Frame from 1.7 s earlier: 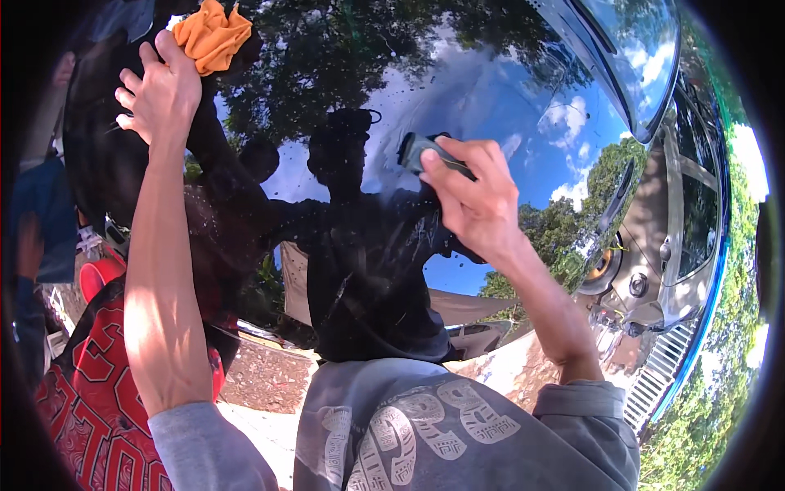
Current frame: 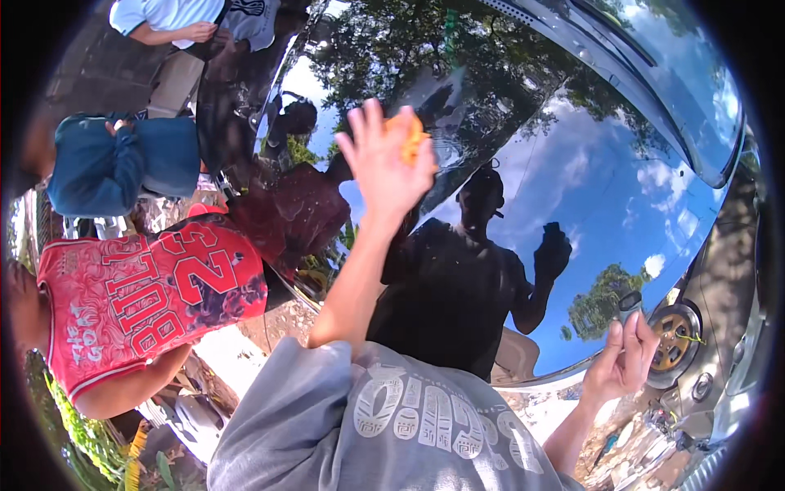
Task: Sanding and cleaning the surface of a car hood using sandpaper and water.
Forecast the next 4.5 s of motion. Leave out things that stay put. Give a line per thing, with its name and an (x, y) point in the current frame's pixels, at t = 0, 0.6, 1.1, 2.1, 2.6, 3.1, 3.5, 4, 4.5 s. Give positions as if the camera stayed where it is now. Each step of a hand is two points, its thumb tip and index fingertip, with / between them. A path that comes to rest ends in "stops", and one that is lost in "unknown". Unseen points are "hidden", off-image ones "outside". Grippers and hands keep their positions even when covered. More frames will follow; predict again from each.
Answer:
orange cloth: (404, 135) (502, 83) (327, 140) (260, 172) (306, 168) stops
gray sandpaper sheet: (629, 309) (623, 337) (590, 296) (601, 322) (611, 267) (615, 239) (590, 227) (458, 270) (464, 367)
black sanding block: (629, 303) (626, 329) (591, 288) (608, 321) (618, 267) (623, 237) (590, 224) (462, 279) (488, 369)
left hand: (429, 146)/(409, 113) (520, 103)/(491, 67) (340, 134)/(322, 111) (261, 156)/(252, 148) (410, 121)/(384, 85) (443, 69)/(431, 36) (419, 129)/(410, 105) (452, 274)/(468, 254) (396, 345)/(417, 334)
right hand: (613, 323)/(626, 311) (611, 354)/(624, 341) (581, 311)/(594, 296) (611, 300)/(599, 310) (619, 255)/(613, 265) (627, 232)/(619, 234) (592, 237)/(595, 216) (469, 314)/(474, 285) (486, 379)/(495, 355)

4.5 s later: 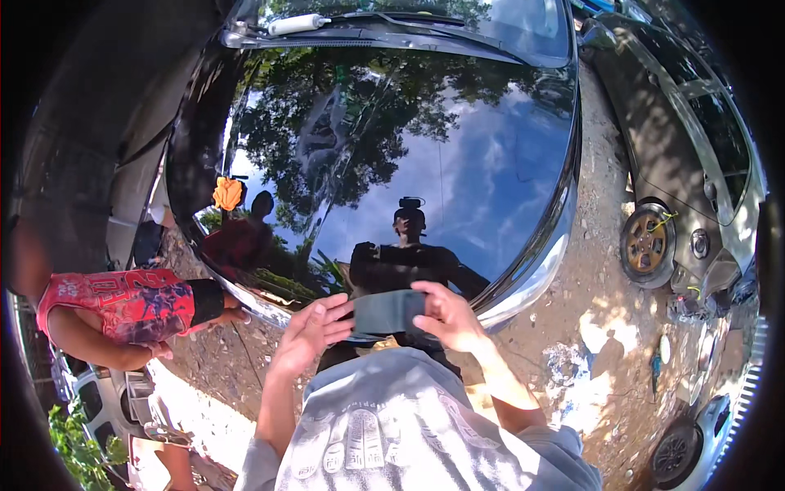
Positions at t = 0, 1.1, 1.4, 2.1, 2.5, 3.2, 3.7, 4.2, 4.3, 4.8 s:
gray sandpaper sheet: (386, 313) (219, 289) (192, 290) (245, 380) (262, 378) (249, 370) (238, 376) (240, 391) (245, 404) (235, 376)
black sanding block: (415, 312) hidden hidden (382, 86) (332, 179) (400, 323) (435, 394) (373, 171) (360, 171) (362, 178)
left hand: (313, 301)/(336, 299) (213, 284)/(221, 270) (184, 288)/(188, 277) (237, 377)/(237, 373) (254, 371)/(257, 368) (242, 368)/(245, 366) (230, 371)/(234, 369) (236, 382)/(241, 382) (236, 385)/(242, 385) (229, 373)/(235, 371)
right hand: (417, 320)/(416, 298) (391, 398)/(397, 403) (401, 407)/(406, 406) (370, 107)/(368, 94) (340, 189)/(334, 181) (382, 408)/(387, 413) (434, 392)/(432, 392) (365, 175)/(381, 169) (353, 176)/(366, 168) (353, 183)/(364, 177)

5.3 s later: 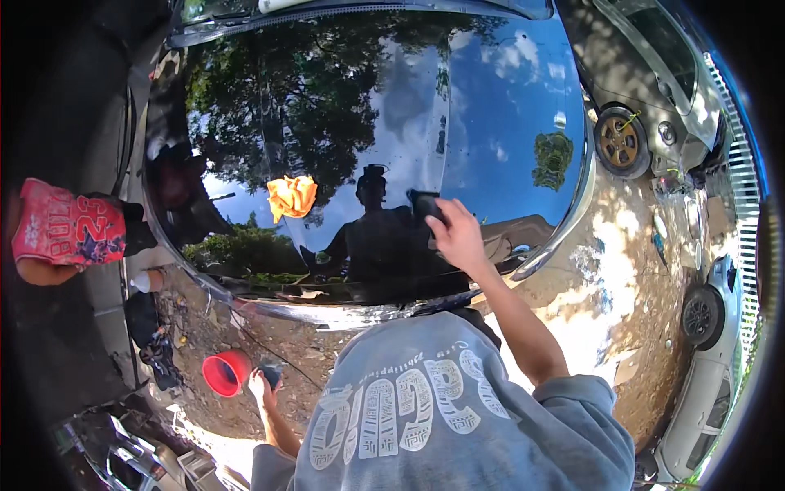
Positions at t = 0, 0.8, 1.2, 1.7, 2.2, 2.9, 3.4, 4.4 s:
gray sandpaper sheet: (269, 376) (255, 379) (218, 293) (148, 281) (159, 264) (171, 222) (190, 207) (202, 238)
black sanding block: (429, 210) (457, 361) (228, 307) (154, 293) (167, 277) (169, 233) (190, 209) (202, 238)
left hand: (259, 369)/(261, 366) (252, 379)/(249, 369) (205, 285)/(223, 270) (136, 295)/(152, 258) (141, 279)/(159, 242) (162, 225)/(179, 212) (193, 209)/(202, 200) (191, 233)/(199, 226)
right hand: (433, 221)/(436, 206) (457, 364)/(459, 368) (220, 311)/(229, 294) (156, 295)/(144, 275) (169, 283)/(159, 262) (173, 240)/(174, 206) (183, 236)/(187, 206) (198, 241)/(200, 234)

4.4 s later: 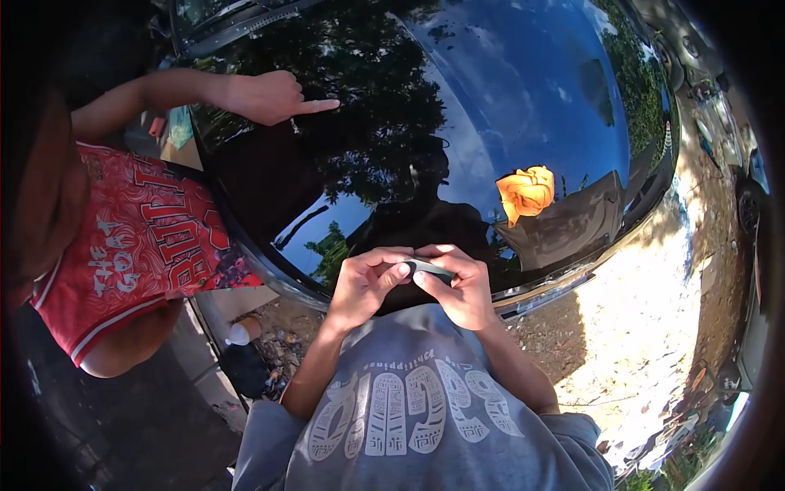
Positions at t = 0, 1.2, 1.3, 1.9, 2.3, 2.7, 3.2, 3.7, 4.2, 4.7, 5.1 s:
orange cloth: (526, 193) (477, 152) (462, 171) (333, 169) (337, 164) (327, 171) (321, 181) (324, 145) (356, 51) (267, 84) (270, 81)
gray sandpaper sheet: (426, 270) (556, 184) (545, 181) (386, 122) (381, 118) (460, 104) (414, 72) (420, 55) (437, 92) (404, 54) (420, 71)
black sanding block: (426, 270) (556, 184) (545, 181) (386, 122) (381, 118) (460, 104) (414, 72) (420, 55) (437, 92) (404, 54) (420, 71)
left hand: (404, 270)/(410, 255) (486, 172)/(489, 154) (464, 189)/(467, 169) (344, 174)/(324, 151) (346, 170)/(325, 149) (339, 168)/(321, 154) (334, 173)/(316, 159) (335, 144)/(324, 127) (358, 60)/(361, 42) (278, 84)/(260, 65) (277, 85)/(259, 67)
right hand: (421, 276)/(419, 266) (556, 184)/(560, 169) (543, 182)/(547, 165) (387, 125)/(379, 105) (395, 122)/(385, 118) (451, 104)/(448, 92) (413, 71)/(410, 64) (421, 61)/(417, 54) (441, 97)/(436, 88) (415, 61)/(405, 55) (419, 74)/(417, 67)

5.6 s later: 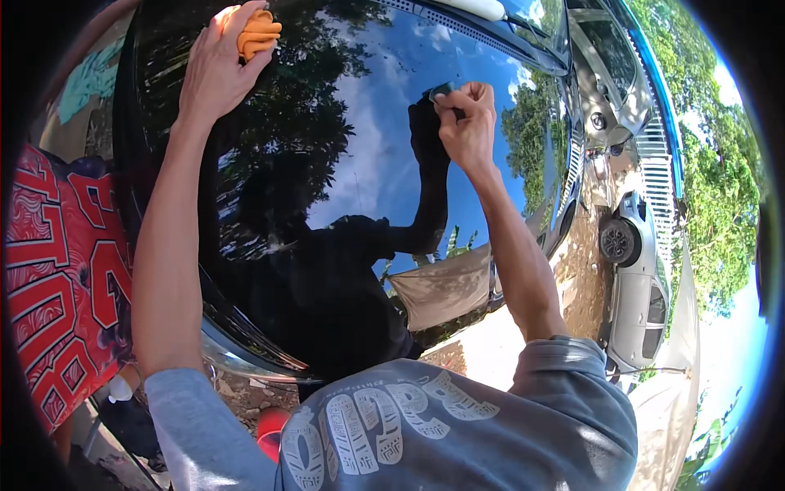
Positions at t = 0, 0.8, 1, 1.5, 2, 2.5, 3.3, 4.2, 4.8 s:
gray sandpaper sheet: (444, 97) (455, 117) (457, 91) (456, 85) (433, 73) (437, 79) (447, 110) (455, 96) (450, 88)
black sanding block: (444, 97) (455, 117) (457, 91) (456, 85) (433, 73) (437, 79) (447, 110) (455, 96) (450, 88)
left hand: (268, 43)/(265, 3) (267, 41)/outside (268, 39)/outside (265, 35)/outside (262, 36)/outside (262, 35)/outside (267, 34)/outside (262, 27)/outside outside
right hand: (445, 109)/(442, 103) (448, 113)/(458, 97) (453, 100)/(462, 81) (457, 103)/(454, 80) (453, 90)/(432, 68) (456, 100)/(440, 81) (441, 107)/(455, 105) (461, 109)/(460, 89) (459, 98)/(450, 80)

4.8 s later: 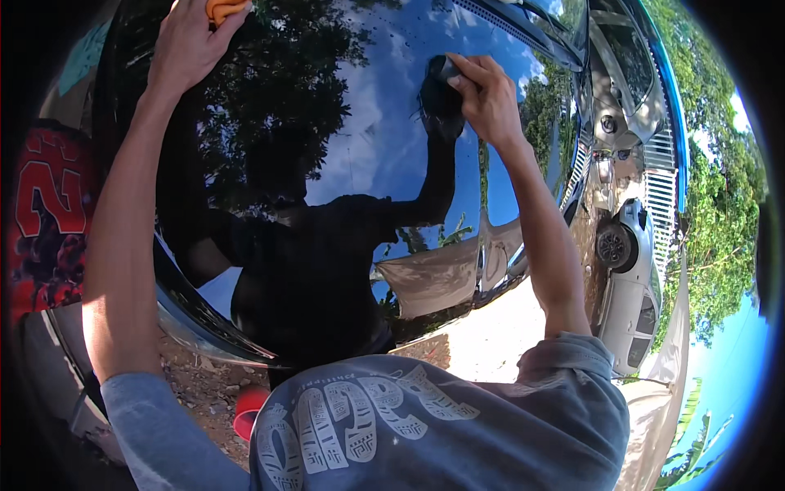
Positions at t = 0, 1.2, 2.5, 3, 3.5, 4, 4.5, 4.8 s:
orange cloth: (226, 9) (217, 11) (233, 6) (234, 1) (211, 18) outside (228, 11) (228, 13)
gray sandpaper sheet: (450, 69) (432, 93) (433, 128) (451, 102) (431, 73) (447, 65) (443, 89) (416, 113)
black sanding block: (450, 69) (432, 93) (433, 128) (451, 102) (431, 73) (447, 65) (443, 89) (416, 113)
left hand: outside (230, 6)/outside (249, 7)/outside outside (230, 5)/outside outside (245, 18)/outside (247, 19)/outside
right hand: (460, 80)/(450, 60) (449, 85)/(424, 65) (442, 122)/(453, 111) (460, 99)/(446, 77) (450, 87)/(426, 63) (439, 75)/(447, 63) (441, 99)/(448, 88) (431, 111)/(439, 101)

